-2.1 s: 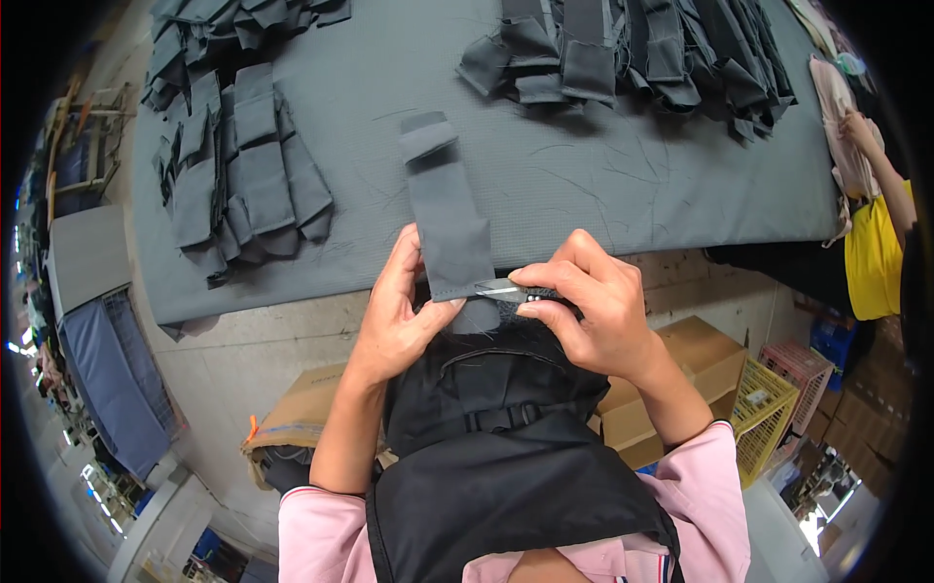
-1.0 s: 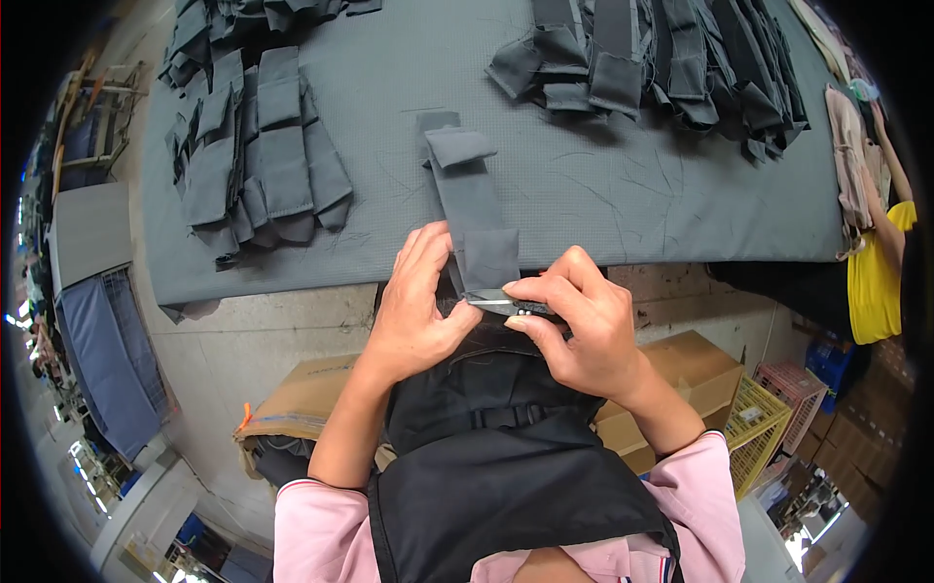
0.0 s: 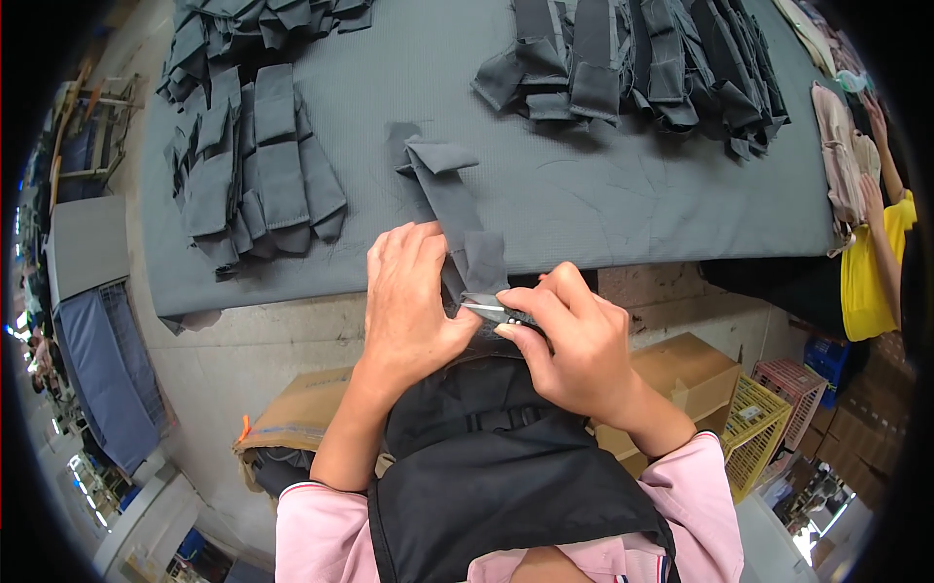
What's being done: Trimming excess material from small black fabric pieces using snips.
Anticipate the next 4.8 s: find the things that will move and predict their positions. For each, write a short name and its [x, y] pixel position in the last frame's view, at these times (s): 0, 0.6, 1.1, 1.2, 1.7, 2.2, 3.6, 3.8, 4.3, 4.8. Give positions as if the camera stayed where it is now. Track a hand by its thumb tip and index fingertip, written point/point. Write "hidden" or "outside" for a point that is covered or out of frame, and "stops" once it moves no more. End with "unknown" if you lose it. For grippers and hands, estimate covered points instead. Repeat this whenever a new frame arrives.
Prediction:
black thread snips with orange cord: [504, 313] [499, 310] [499, 188] [486, 166] [480, 193] [515, 192] [583, 208] [553, 206] [577, 254] [546, 261]
dark gray looped fabric strip: [458, 222] [441, 203] [426, 195] [415, 209] [405, 197] [444, 204] [475, 176] [498, 227] [467, 219] [472, 226]
left hand: [469, 296]/[446, 246] [460, 289]/[429, 236] [426, 230]/[421, 189] [414, 216]/[410, 186] [405, 181]/[367, 215] [436, 185]/[412, 219] [461, 153]/[441, 191] [476, 185]/[457, 229] [458, 184]/[469, 199] [465, 188]/[474, 184]
right hand: [511, 327]/[517, 297] [503, 324]/[512, 294] [444, 204]/[460, 214] [440, 183]/[452, 203] [479, 217]/[479, 159] [503, 208]/[514, 166] [559, 218]/[563, 148] [533, 196]/[530, 161] [548, 254]/[568, 223] [550, 284]/[564, 244]

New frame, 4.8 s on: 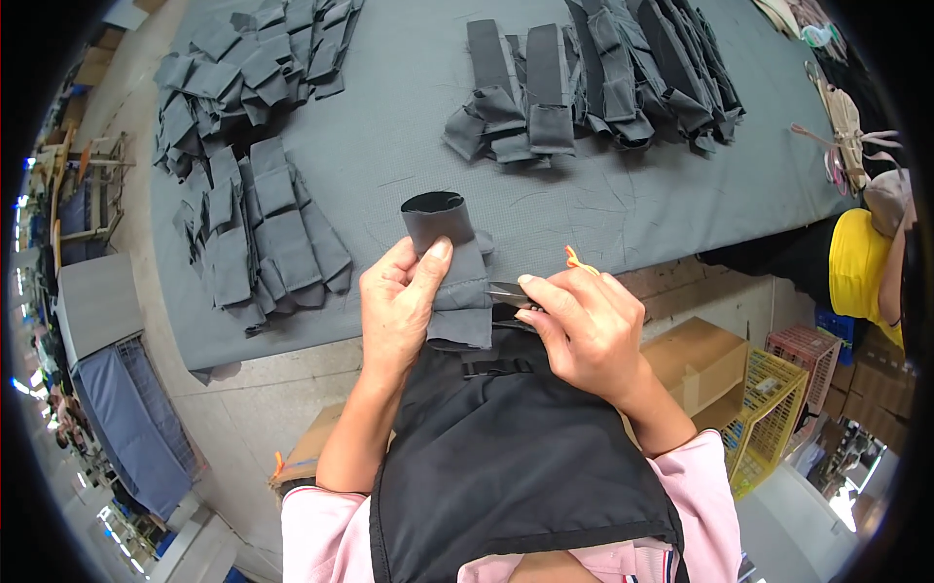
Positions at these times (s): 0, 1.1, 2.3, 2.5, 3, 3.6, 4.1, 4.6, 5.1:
black thread snips with orange cord: [520, 296] [518, 305] [522, 332] [540, 317] [522, 312] [507, 328] [509, 325] [519, 323] [589, 252]
dark gray looped fabric strip: [457, 274] [452, 278] [461, 294] [455, 294] [460, 295] [467, 300] [474, 299] [473, 295] [383, 250]
left hand: [445, 244]/[453, 236] [441, 247]/[449, 229] [451, 264]/[460, 243] [447, 261]/[455, 247] [453, 263]/[458, 246] [459, 265]/[466, 254] [463, 264]/[468, 259] [461, 264]/[466, 258] [377, 293]/[375, 280]
right hand: [527, 313]/[531, 281] [523, 321]/[529, 290] [517, 342]/[517, 314] [528, 332]/[535, 302] [518, 326]/[530, 300] [506, 336]/[510, 314] [509, 335]/[521, 316] [513, 330]/[527, 309] [560, 240]/[551, 225]

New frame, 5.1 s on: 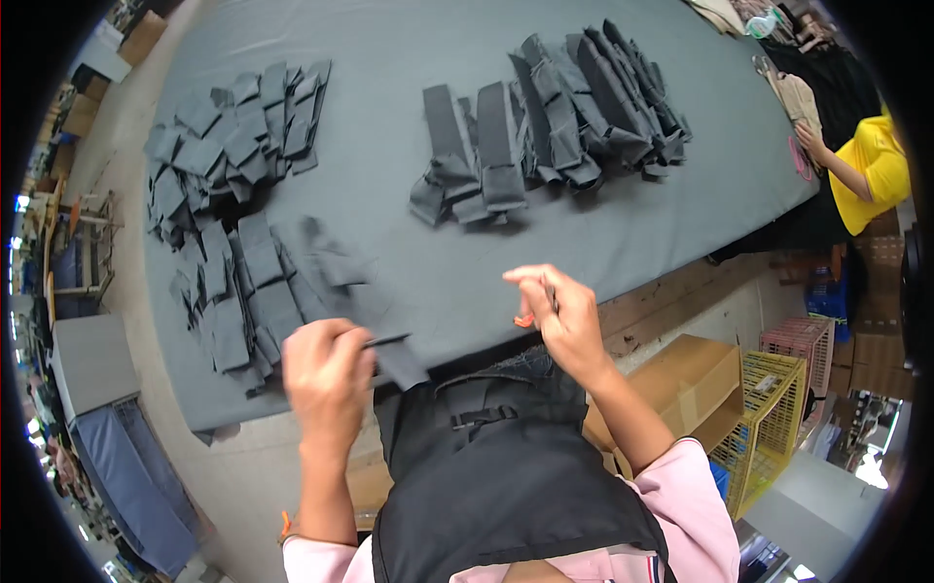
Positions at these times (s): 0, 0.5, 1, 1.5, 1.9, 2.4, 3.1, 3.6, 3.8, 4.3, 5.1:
black thread snips with orange cord: [550, 296] [492, 132] [505, 287] [494, 281] [480, 291] [486, 312] [445, 335] [447, 339] [453, 346] [455, 338] [433, 382]
dark gray looped fabric strip: [365, 313] [260, 287] stops
dark gray fabric strip with black webbing: [498, 149] [505, 120] [455, 277] [437, 298] [442, 318] [426, 348] [425, 373] [427, 376] [430, 377] [428, 375] [412, 401]
left hand: [362, 353]/[359, 342] [254, 337]/[247, 293] [475, 265]/[477, 245] [452, 305]/[421, 261] [417, 327]/[419, 295] [393, 296]/[418, 317] [394, 303]/[428, 337] [404, 306]/[434, 341] [407, 309]/[431, 342] [412, 306]/[435, 346] [412, 322]/[435, 364]
right hand: [522, 288]/[513, 276] [496, 145]/[518, 111] [485, 292]/[470, 238] [463, 312]/[448, 272] [480, 296]/[461, 272] [448, 333]/[451, 318] [474, 345]/[453, 324] [479, 348]/[457, 331] [476, 355]/[460, 331] [469, 350]/[453, 334] [468, 376]/[440, 368]

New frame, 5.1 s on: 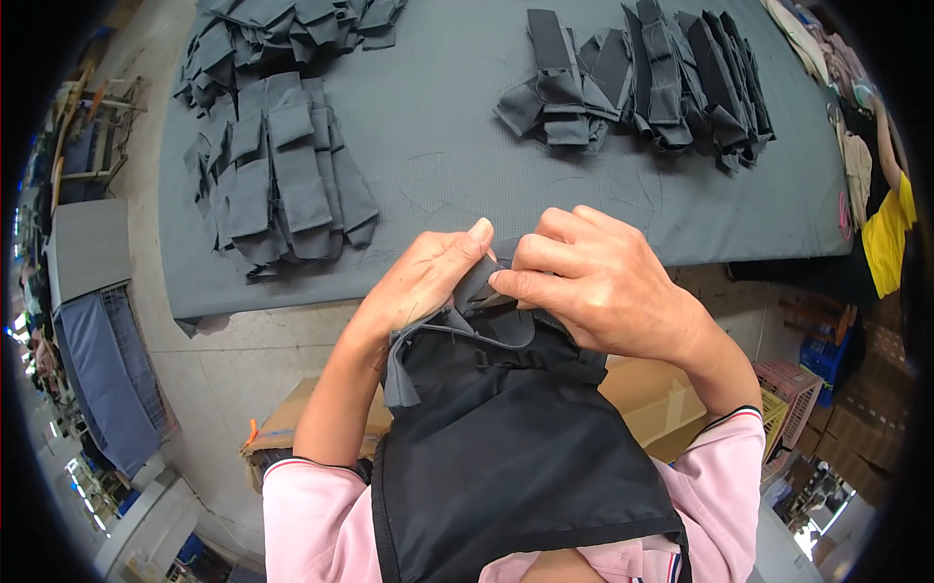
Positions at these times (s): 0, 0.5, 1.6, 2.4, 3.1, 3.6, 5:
black thread snips with orange cord: [496, 294] [499, 295] [541, 268] [539, 286] [517, 295] [498, 306] [543, 271]
dark gray fabric strip with black webbing: [460, 313] [461, 314] [482, 248] [504, 242] [468, 205] stops
left hand: [486, 220]/[488, 278] [496, 226]/[488, 285] [487, 293]/[481, 231] [494, 296]/[489, 233] [440, 197]/[492, 195] [427, 199]/[487, 188] [432, 225]/[469, 216]
right hand: [536, 297]/[511, 278] [542, 297]/[534, 288] [541, 283]/[535, 253] [559, 294]/[552, 272] [500, 309]/[519, 282] [508, 318]/[517, 301] [541, 278]/[549, 255]

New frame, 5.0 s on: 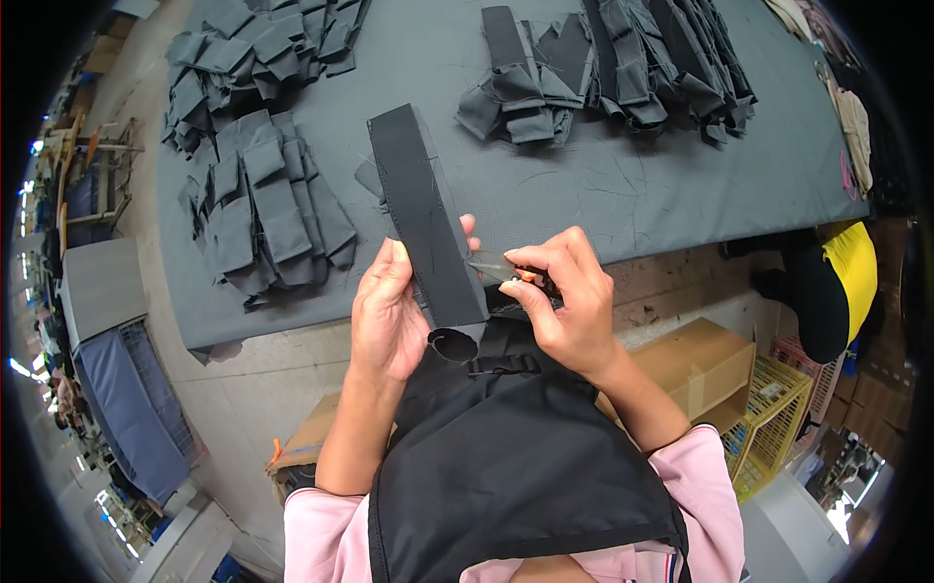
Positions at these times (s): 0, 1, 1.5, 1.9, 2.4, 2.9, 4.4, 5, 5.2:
black thread snips with orange cord: [514, 273] [501, 283] [496, 290] [459, 295] [455, 312] [440, 309] [513, 248] [479, 250] [512, 239]
dark gray fabric strip with black webbing: [423, 222] [441, 232] [442, 237] [441, 250] [446, 250] [455, 248] [442, 269] [460, 271] [462, 271]
left hand: [396, 241]/[431, 227] [408, 239]/[449, 235] [409, 244]/[447, 238] [434, 256]/[481, 244] [438, 261]/[486, 253] [454, 267]/[495, 258] [441, 258]/[459, 258] [470, 273]/[479, 256] [473, 276]/[480, 251]
right hand: [514, 280]/[517, 256] [518, 295]/[520, 275] [510, 299]/[510, 278] [466, 301]/[474, 276] [458, 321]/[462, 294] [455, 317]/[457, 296] [516, 263]/[515, 234] [499, 261]/[487, 235] [494, 252]/[501, 213]

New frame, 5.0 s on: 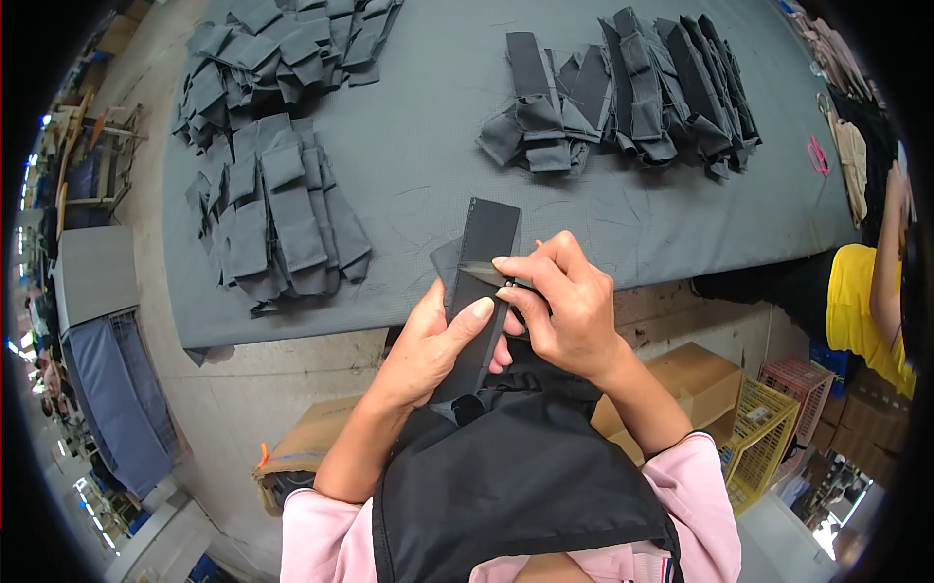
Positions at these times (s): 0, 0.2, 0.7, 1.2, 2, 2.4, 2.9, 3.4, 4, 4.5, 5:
black thread snips with orange cord: [496, 275] [530, 268] [554, 256] [549, 258] [554, 296] [550, 296] [561, 296] [552, 280] [528, 231] [520, 284] [501, 286]
dark gray fabric strip with black webbing: [477, 294] [479, 294] [480, 324] [474, 340] [459, 367] [465, 380] [465, 377] [478, 290] [484, 305] stops
left hand: [489, 297]/[494, 281] [491, 300]/[496, 276] [466, 272]/[498, 240] [466, 279]/[508, 256] [468, 306]/[505, 293] [489, 321]/[521, 316] [485, 315]/[519, 301] [493, 313]/[489, 267] [501, 314]/[502, 282] [501, 297]/[495, 274] [500, 302]/[490, 272]
right hand: [514, 287]/[507, 262] [512, 278]/[522, 243] [541, 267]/[550, 232] [544, 279]/[540, 251] [570, 301]/[563, 269] [574, 308]/[560, 281] [569, 306]/[561, 281] [560, 288]/[563, 264] [515, 247]/[527, 241] [530, 299]/[536, 275] [516, 298]/[518, 273]

